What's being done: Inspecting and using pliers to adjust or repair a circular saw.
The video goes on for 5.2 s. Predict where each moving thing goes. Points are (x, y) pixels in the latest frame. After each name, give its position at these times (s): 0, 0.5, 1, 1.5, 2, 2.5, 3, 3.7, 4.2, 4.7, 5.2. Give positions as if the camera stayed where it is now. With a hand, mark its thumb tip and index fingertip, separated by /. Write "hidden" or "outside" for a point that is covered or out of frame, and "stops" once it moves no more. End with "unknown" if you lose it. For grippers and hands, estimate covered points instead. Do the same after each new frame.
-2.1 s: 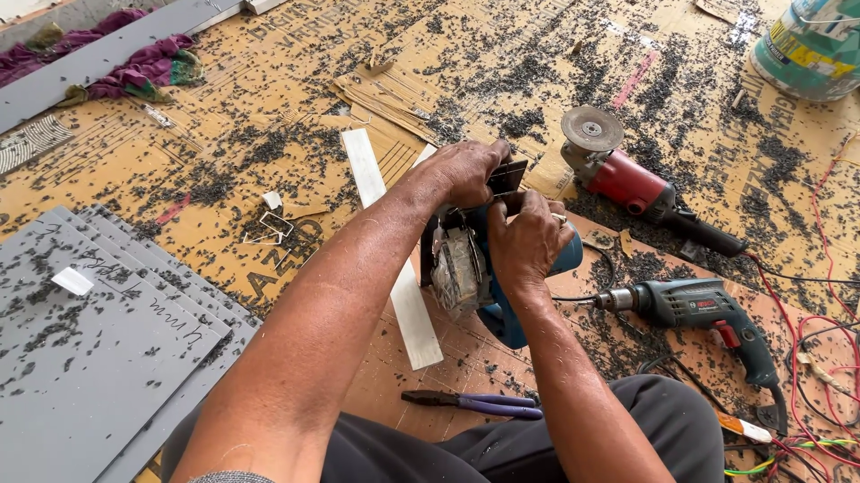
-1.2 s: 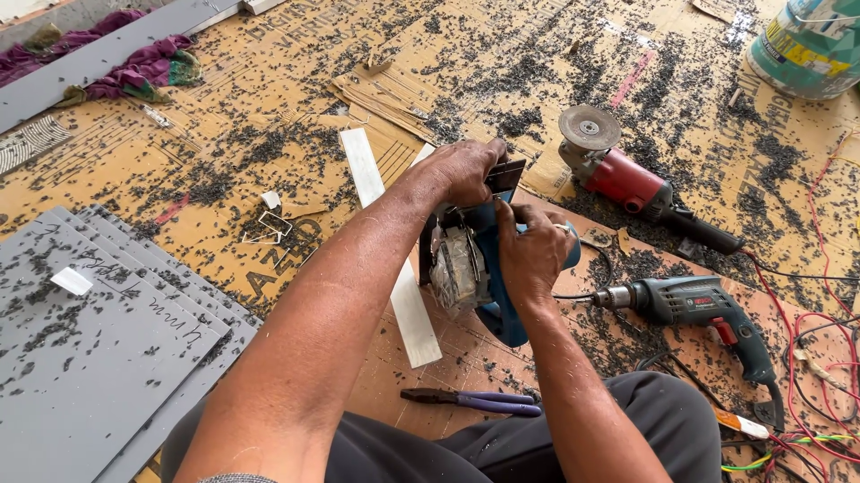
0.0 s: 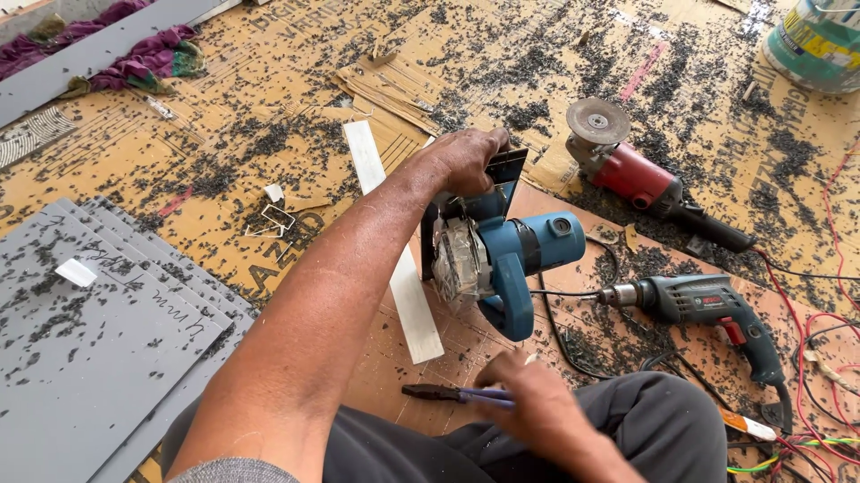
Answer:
purple-handled pliers: (464, 394) (461, 392) (491, 349) (537, 219) (593, 200) (529, 269) (526, 250) (520, 246) (542, 253) (541, 243) (526, 238)
right hand: (474, 409)/(478, 382) (485, 397)/(480, 382) (489, 383)/(487, 358) (525, 247)/(538, 217) (580, 240)/(576, 199) (541, 308)/(521, 287) (540, 282)/(521, 267) (543, 276)/(496, 258) (561, 297)/(544, 286) (556, 282)/(558, 288) (552, 265)/(522, 262)

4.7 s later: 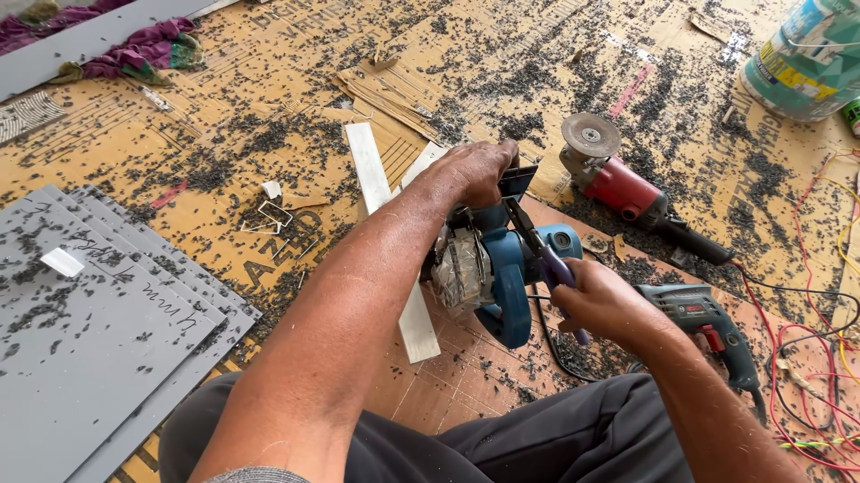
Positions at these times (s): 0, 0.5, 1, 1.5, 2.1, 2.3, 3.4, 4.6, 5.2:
purple-handled pliers: (544, 255) (531, 250) (549, 270) (545, 249) (542, 249) (541, 250) (539, 255) (525, 279) (520, 282)
left hand: (491, 198)/(508, 165) (489, 195)/(508, 165) (489, 194)/(511, 165) (489, 196)/(508, 166) (487, 196)/(511, 162) (487, 197)/(510, 164) (487, 193)/(504, 163) (482, 211)/(496, 178) (471, 201)/(493, 163)
right hand: (557, 294)/(557, 299) (554, 277)/(524, 273) (559, 307)/(549, 298) (559, 290)/(568, 275) (549, 283)/(562, 277) (536, 275)/(548, 292) (541, 270)/(541, 289) (534, 269)/(508, 303) (522, 311)/(508, 313)

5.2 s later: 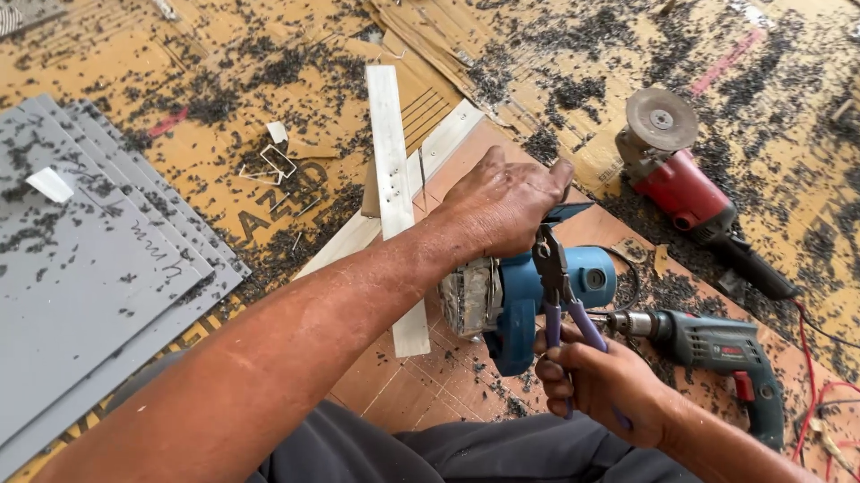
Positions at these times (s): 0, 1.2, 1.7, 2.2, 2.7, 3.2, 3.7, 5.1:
blue circular saw: (513, 279) (527, 276) (529, 253) (510, 222) (523, 219) (513, 233) (513, 209) (549, 264)
purple-handled pliers: (560, 302) (547, 413) (451, 418) (458, 402) stops
black power cord of the saw: (629, 272) (629, 272) (629, 272) (629, 272) (664, 267) (683, 313) (643, 280) (645, 288)
left hand: (521, 209)/(557, 164) (531, 219)/(562, 184) (533, 190)/(557, 151) (515, 162)/(532, 115) (528, 149)/(517, 126) (511, 167)/(528, 131) (509, 145)/(526, 110) (581, 178)/(544, 159)
right hand: (557, 350)/(539, 346) outside/(529, 441) (477, 467)/(473, 415) (506, 403)/(509, 386) (615, 310)/(610, 271) (624, 302)/(624, 299) (615, 305)/(613, 278) (626, 333)/(608, 325)

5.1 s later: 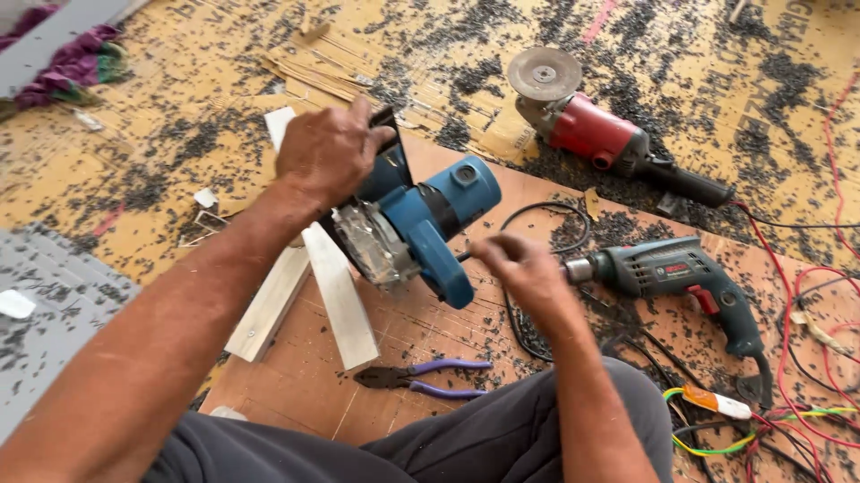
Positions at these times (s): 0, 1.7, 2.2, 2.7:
blue circular saw: (403, 215) (405, 188) (380, 183) (374, 193)
right hand: (482, 249)/(484, 251) (421, 258)/(441, 233) (413, 265)/(429, 234) (422, 394)/(412, 338)

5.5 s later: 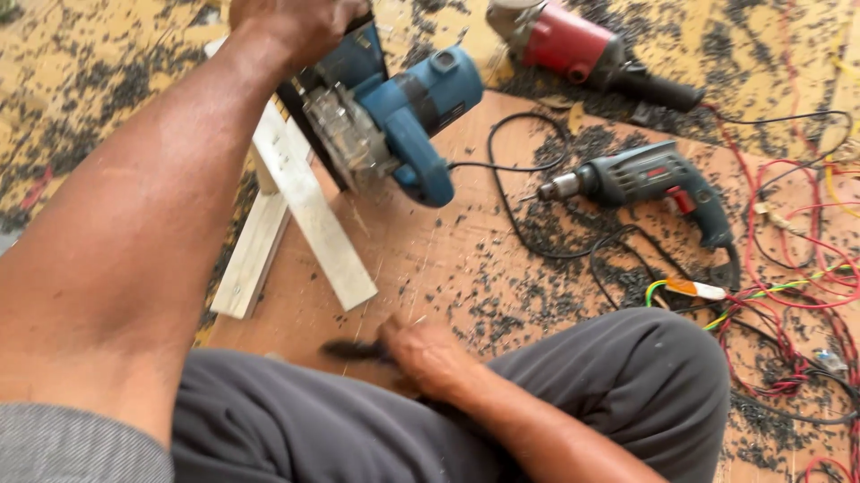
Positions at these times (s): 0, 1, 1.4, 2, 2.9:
dark green electric drill: (641, 174) (648, 161) (641, 162) (723, 159) (712, 158)
black power cord of the saw: (493, 168) (493, 168) (493, 168) (493, 168) (496, 187)
right hand: (401, 366)/(394, 337) (540, 200)/(557, 132) (589, 194)/(576, 147) (647, 158)/(642, 139) (541, 229)/(529, 227)

